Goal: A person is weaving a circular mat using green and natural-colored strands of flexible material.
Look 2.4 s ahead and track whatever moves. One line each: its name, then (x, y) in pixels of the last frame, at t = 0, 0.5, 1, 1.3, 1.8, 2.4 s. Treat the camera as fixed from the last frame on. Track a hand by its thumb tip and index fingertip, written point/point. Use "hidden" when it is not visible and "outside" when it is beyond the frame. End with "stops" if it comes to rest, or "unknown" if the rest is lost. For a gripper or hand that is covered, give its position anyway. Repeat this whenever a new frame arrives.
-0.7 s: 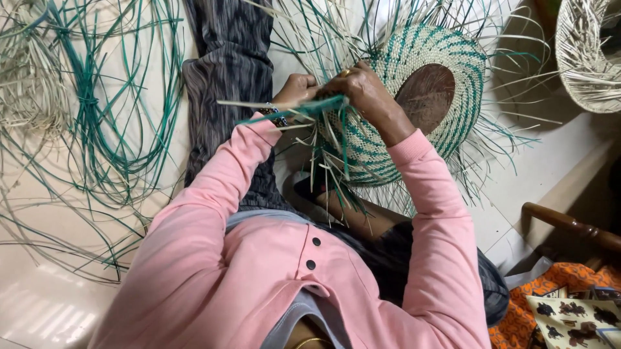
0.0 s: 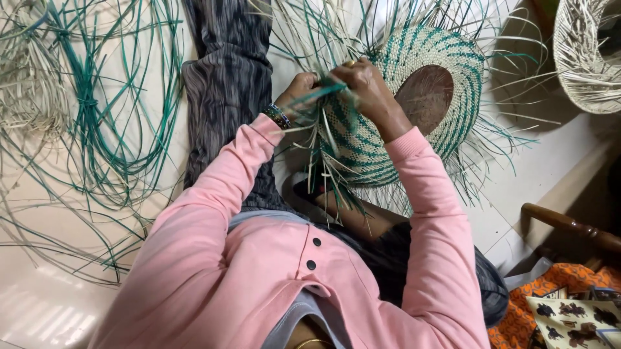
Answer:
left hand: (321, 92)/(328, 90) (325, 88)/(318, 98) (325, 84)/(312, 93) (332, 85)/(316, 91) (332, 82)/(328, 85) (338, 81)/(328, 82)
right hand: (329, 83)/(328, 83) (333, 96)/(333, 97) (329, 83)/(332, 82) (330, 81)/(328, 81) (336, 88)/(334, 87) (349, 93)/(336, 82)

